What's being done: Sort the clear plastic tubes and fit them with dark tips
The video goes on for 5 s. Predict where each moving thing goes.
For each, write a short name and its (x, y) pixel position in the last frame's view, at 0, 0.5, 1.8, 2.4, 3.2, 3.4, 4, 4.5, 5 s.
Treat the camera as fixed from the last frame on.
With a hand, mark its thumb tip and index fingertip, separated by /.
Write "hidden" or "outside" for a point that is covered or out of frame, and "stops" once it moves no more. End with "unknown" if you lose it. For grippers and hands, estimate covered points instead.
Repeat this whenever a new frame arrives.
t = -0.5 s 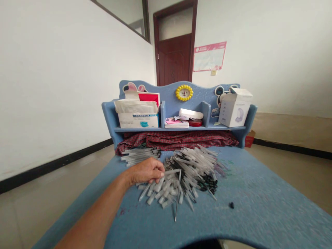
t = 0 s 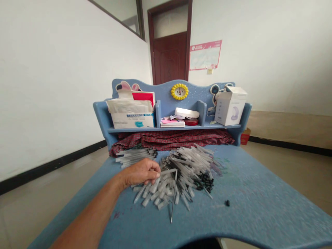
clear plastic pen tube: (166, 172) (165, 171) (163, 159) (151, 153) (147, 143) (143, 137) (127, 131) (159, 166) (160, 166)
left hand: (161, 177)/(157, 181) (162, 176)/(157, 180) (161, 165)/(160, 167) (154, 154)/(154, 154) (151, 145)/(150, 139) (146, 134)/(148, 133) (130, 123)/(131, 126) (161, 169)/(159, 177) (161, 168)/(158, 172)

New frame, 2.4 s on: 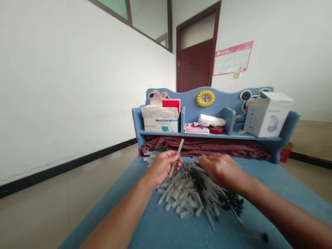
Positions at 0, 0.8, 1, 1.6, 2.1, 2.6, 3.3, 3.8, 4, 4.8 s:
clear plastic pen tube: (177, 156) (176, 146) (173, 140) (158, 133) (183, 169) (184, 170) (158, 157) hidden hidden hidden
left hand: (180, 158)/(180, 157) (179, 148)/(178, 142) (175, 138)/(177, 137) (161, 126)/(162, 129) (184, 173)/(182, 181) (185, 172)/(181, 175) (163, 166)/(163, 168) (162, 167)/(163, 164) (162, 168)/(164, 164) (185, 171)/(184, 171)
right hand: (207, 167)/(205, 171) (174, 165)/(178, 178) (171, 160)/(174, 175) (202, 187)/(214, 204) (224, 163)/(231, 169) (219, 167)/(228, 173) (208, 164)/(215, 169) (207, 164)/(214, 169) (206, 165)/(213, 170) (202, 160)/(209, 171)

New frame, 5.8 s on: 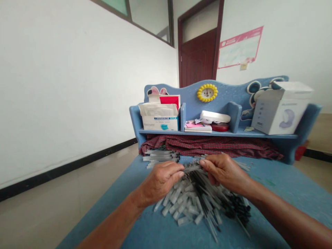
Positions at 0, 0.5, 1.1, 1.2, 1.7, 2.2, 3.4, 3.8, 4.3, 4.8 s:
clear plastic pen tube: (187, 169) (188, 170) (188, 169) (188, 170) (186, 172) (186, 174) (188, 175) (193, 180) (193, 184) (168, 162)
left hand: (182, 174)/(185, 175) (183, 174)/(186, 175) (183, 174)/(185, 177) (184, 175)/(185, 179) (182, 175)/(181, 184) (183, 176)/(182, 184) (184, 177)/(184, 184) (188, 184)/(189, 189) (187, 186)/(187, 192) (169, 164)/(166, 170)
right hand: (199, 165)/(207, 176) (199, 170)/(199, 165) (200, 165)/(205, 174) (201, 168)/(204, 173) (210, 165)/(207, 165) (215, 164)/(215, 168) (239, 196)/(242, 199) (216, 182)/(219, 187) (208, 181)/(211, 188) (217, 175)/(220, 181)

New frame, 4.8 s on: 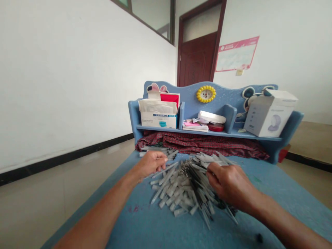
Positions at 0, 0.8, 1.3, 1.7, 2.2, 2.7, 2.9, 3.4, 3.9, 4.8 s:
clear plastic pen tube: (166, 158) (180, 152) (175, 142) (170, 143) (180, 163) (151, 152) hidden hidden hidden hidden
clear plastic pen tube: hidden hidden hidden hidden hidden hidden hidden hidden (165, 159) (191, 161)
left hand: (167, 160)/(164, 165) (182, 155)/(182, 151) (172, 124)/(173, 125) (175, 144)/(172, 148) (179, 167)/(178, 169) (156, 158)/(157, 161) (155, 163)/(158, 164) (156, 167)/(158, 166) (163, 166)/(163, 165) (187, 167)/(185, 168)
right hand: (212, 170)/(214, 176) (181, 174)/(187, 186) (175, 149)/(175, 165) (186, 178)/(192, 182) (178, 199)/(181, 200) (182, 209)/(181, 217) (182, 210)/(182, 219) (185, 202)/(186, 211) (194, 173)/(197, 181) (206, 158)/(210, 165)

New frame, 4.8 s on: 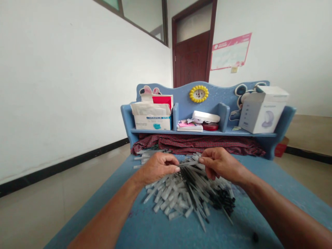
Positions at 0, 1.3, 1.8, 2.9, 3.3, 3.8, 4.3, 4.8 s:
clear plastic pen tube: (184, 164) (183, 165) (184, 168) (189, 179) (192, 183) (158, 154) (175, 158) (175, 149)
left hand: (179, 170)/(179, 171) (178, 170)/(178, 171) (179, 171)/(175, 180) (182, 183)/(180, 188) (184, 187)/(182, 191) (158, 157)/(155, 160) (179, 157)/(177, 159) (177, 144)/(180, 147)
right hand: (198, 160)/(203, 166) (196, 160)/(198, 162) (197, 164)/(200, 166) (223, 190)/(218, 191) (210, 184)/(213, 193) (209, 177)/(212, 185) (184, 189)/(191, 191) (175, 165)/(180, 180)

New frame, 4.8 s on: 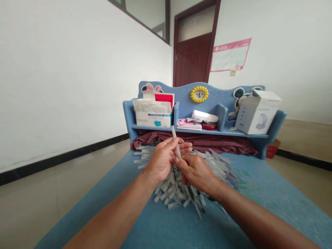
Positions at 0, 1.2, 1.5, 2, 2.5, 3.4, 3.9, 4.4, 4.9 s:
clear plastic pen tube: (176, 144) (161, 155) (154, 157) hidden hidden hidden hidden hidden hidden
clear plastic pen tube: hidden hidden hidden (156, 160) (175, 163) (178, 162) (177, 160) stops
left hand: (179, 140)/(181, 143) (164, 159)/(161, 164) (155, 162)/(156, 165) (152, 164)/(154, 167) (171, 168)/(173, 168) (171, 167)/(174, 169) (171, 165)/(172, 169) stops
right hand: (176, 159)/(180, 173) (173, 177)/(179, 174) (176, 174)/(181, 175) (186, 158)/(191, 163) (187, 153)/(194, 164) (189, 159)/(192, 163) (186, 156)/(191, 160) (186, 152)/(192, 159) (185, 155)/(190, 159)

